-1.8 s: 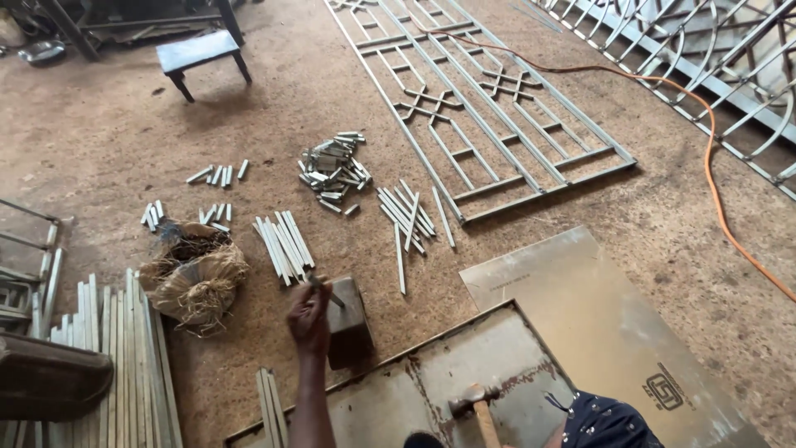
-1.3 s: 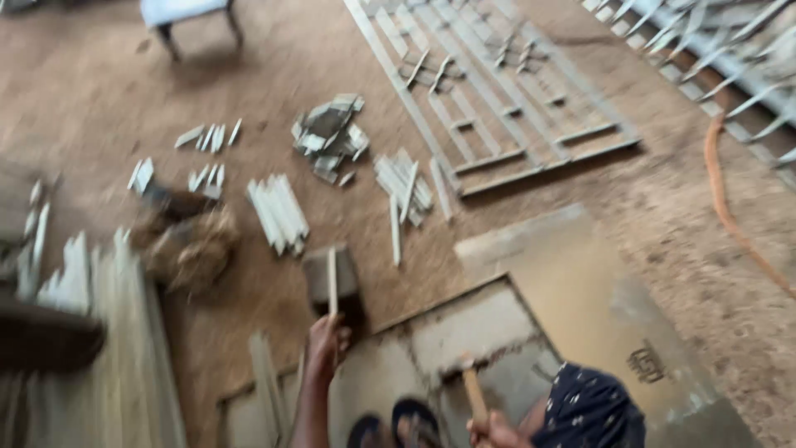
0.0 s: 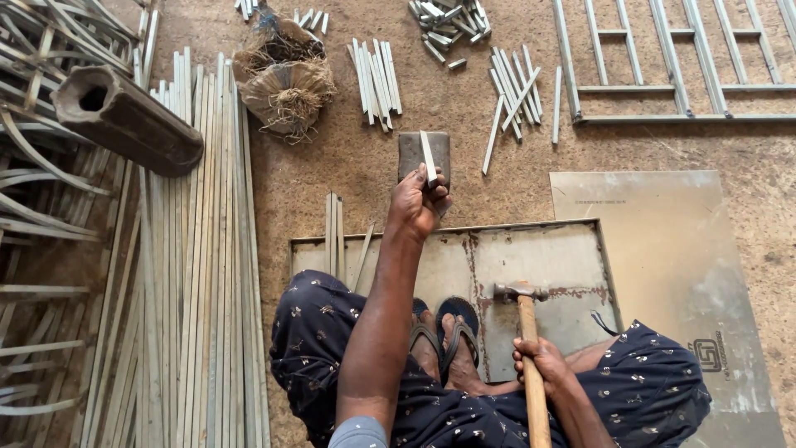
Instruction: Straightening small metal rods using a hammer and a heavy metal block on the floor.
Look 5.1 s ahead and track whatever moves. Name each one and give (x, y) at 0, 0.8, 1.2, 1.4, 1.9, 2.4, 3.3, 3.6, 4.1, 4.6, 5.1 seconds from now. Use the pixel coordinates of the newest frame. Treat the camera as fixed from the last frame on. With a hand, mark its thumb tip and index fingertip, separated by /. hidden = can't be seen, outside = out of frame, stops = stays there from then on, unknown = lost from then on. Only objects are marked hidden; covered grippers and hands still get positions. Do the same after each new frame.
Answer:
wooden-handled ball-peen hammer: (531, 348) (527, 278) (462, 171) (486, 156) (498, 233) (526, 358) (532, 351) (528, 348) (529, 344) (518, 345) (513, 350)
short square metal rod: (428, 159) (425, 177) (424, 173) (426, 174) (427, 187) (477, 217) (517, 95) stops
short square metal rod: (362, 258) (362, 258) (362, 258) (362, 258) (362, 258) (362, 258) (362, 258) (362, 258) (362, 258) (353, 249) (316, 238)
left hand: (419, 163)/(435, 168) (424, 206)/(428, 214) (422, 208)/(432, 221) (424, 209)/(433, 222) (423, 222)/(432, 233) (480, 256)/(480, 243) (410, 204)/(415, 185) (337, 228)/(340, 209) (300, 249)/(300, 237) (304, 255)/(304, 247) (295, 257)/(293, 253)
right hand: (516, 341)/(520, 343) (513, 314)/(519, 296) (474, 218)/(482, 192) (472, 193)/(482, 182) (486, 250)/(494, 235) (513, 354)/(516, 356) (515, 348)/(518, 348) (512, 347)/(516, 348) (514, 339)/(517, 343) (503, 345)/(508, 348) (497, 346)/(502, 350)

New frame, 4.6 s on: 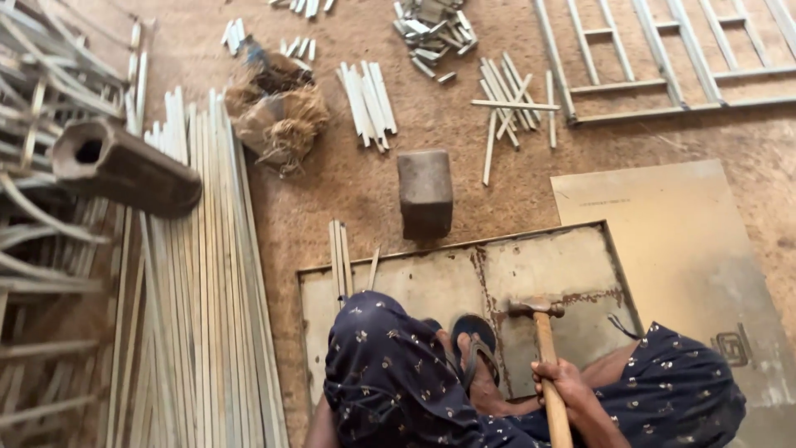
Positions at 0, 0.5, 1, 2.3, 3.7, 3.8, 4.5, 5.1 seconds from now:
wooden-handled ball-peen hammer: (550, 365) (545, 370) (551, 372) (539, 256) (536, 260) (542, 255) (535, 256) (519, 236)
short square metal rod: (372, 276) (335, 269) (424, 207) (438, 220) stops
left hand: (324, 287)/(322, 278) (316, 290)/(313, 286) (419, 233)/(416, 228) (426, 234)/(419, 243) (424, 226)/(419, 235) (423, 226)/(417, 235) (426, 225)/(421, 233) (427, 230)/(424, 240)
right hand: (534, 365)/(539, 368) (529, 367)/(534, 370) (538, 364)/(541, 367) (519, 253)/(525, 236) (525, 263)/(531, 240) (527, 263)/(531, 242) (520, 253)/(530, 232) (515, 249)/(519, 229)

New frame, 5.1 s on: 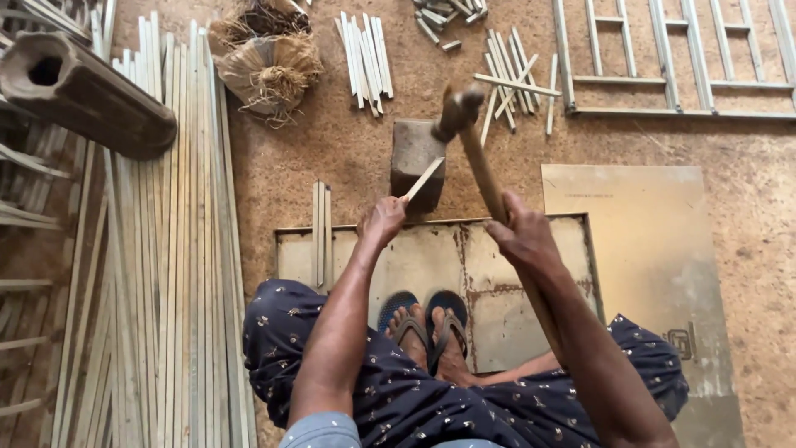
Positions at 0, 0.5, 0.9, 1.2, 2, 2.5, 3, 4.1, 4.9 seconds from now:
wooden-handled ball-peen hammer: (498, 209) (501, 222) (556, 152) (496, 200) (524, 328) (520, 340) stops
short square metal rod: (420, 183) (417, 178) (423, 178) (421, 175) (421, 166) (416, 174) (439, 149) (447, 144) (432, 164)
left hand: (406, 195)/(401, 205) (411, 191)/(400, 201) (411, 194)/(408, 214) (409, 194)/(407, 217) (416, 199)/(409, 185) (407, 210)/(405, 205) (432, 163)/(446, 164) (449, 159)/(449, 164) (438, 210)/(428, 214)
right hand: (493, 221)/(499, 202) (494, 242)/(502, 228) (524, 191)/(539, 176) (492, 215)/(501, 206) (508, 323)/(513, 320) (508, 332)/(511, 335) stops

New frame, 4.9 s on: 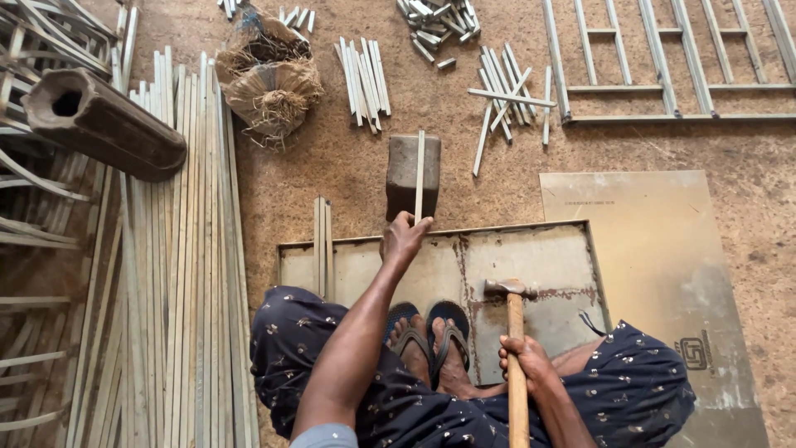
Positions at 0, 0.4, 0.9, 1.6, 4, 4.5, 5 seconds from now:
wooden-handled ball-peen hammer: (516, 348) (507, 324) (473, 200) (478, 180) hidden hidden (504, 332)
short square metal rod: (419, 177) (419, 171) (419, 170) (418, 184) (405, 130) (382, 137) (378, 151)
left hand: (427, 220)/(419, 224) (418, 207)/(421, 216) (416, 205)/(424, 220) (413, 221)/(419, 239) (418, 151)/(415, 154) (407, 148)/(403, 146) (406, 147)/(406, 144)
right hand: (501, 338)/(506, 342) (493, 331)/(499, 319) (473, 215)/(480, 203) (471, 207)/(480, 197) unknown

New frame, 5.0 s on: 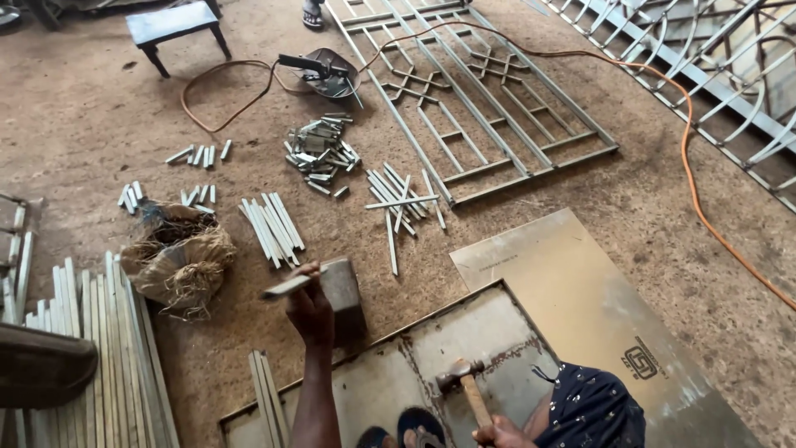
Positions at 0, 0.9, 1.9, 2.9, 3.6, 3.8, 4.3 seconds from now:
wooden-handled ball-peen hammer: (479, 408) (483, 415) (466, 391) (387, 275) (409, 250) (383, 295) (382, 288)
short square metal rod: (290, 286) (339, 337) (339, 317) (341, 308) stops
left hand: (315, 274)/(314, 271) (341, 352)/(348, 354) (341, 341)/(350, 339) (345, 331)/(352, 335) stops
right hand: (474, 431)/(482, 436) (473, 424)/(479, 424) (456, 409)/(455, 390) (397, 304)/(400, 295) (400, 296)/(414, 283) (397, 314)/(399, 306) (402, 316)/(402, 297)

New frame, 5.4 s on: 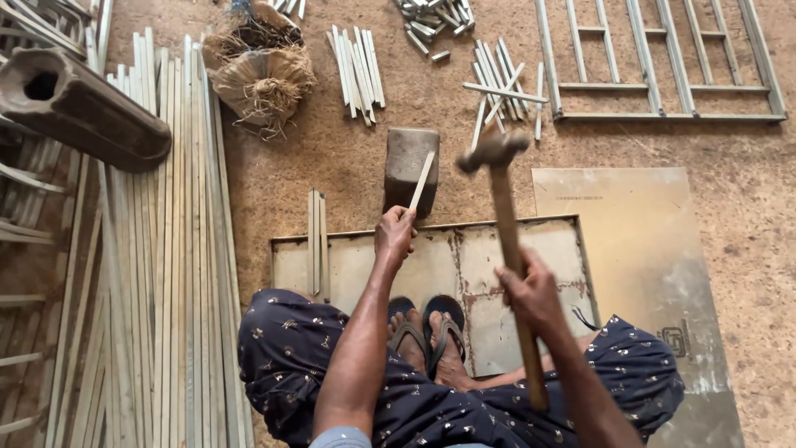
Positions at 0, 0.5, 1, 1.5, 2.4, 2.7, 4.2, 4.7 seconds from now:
wooden-handled ball-peen hammer: (512, 255) (497, 223) (514, 344) (511, 344) (512, 342) (512, 342) (504, 360) (506, 326)
short square metal rod: (420, 185) (420, 190) (417, 168) (426, 175) (435, 152) (433, 156) (524, 269) (529, 197)
left hand: (413, 208)/(413, 221) (414, 212)/(416, 220) (416, 207)/(407, 196) (423, 196)/(430, 198) (426, 158)/(437, 167) (425, 167)/(444, 166) (501, 301)/(503, 299) (441, 206)/(439, 199)
right hand: (498, 270)/(505, 256) (483, 237)/(495, 215) (502, 347)/(506, 344) (499, 342)/(504, 342) (499, 340)/(504, 341) (499, 341)/(505, 342) (494, 284)/(486, 281) (516, 208)/(517, 212)

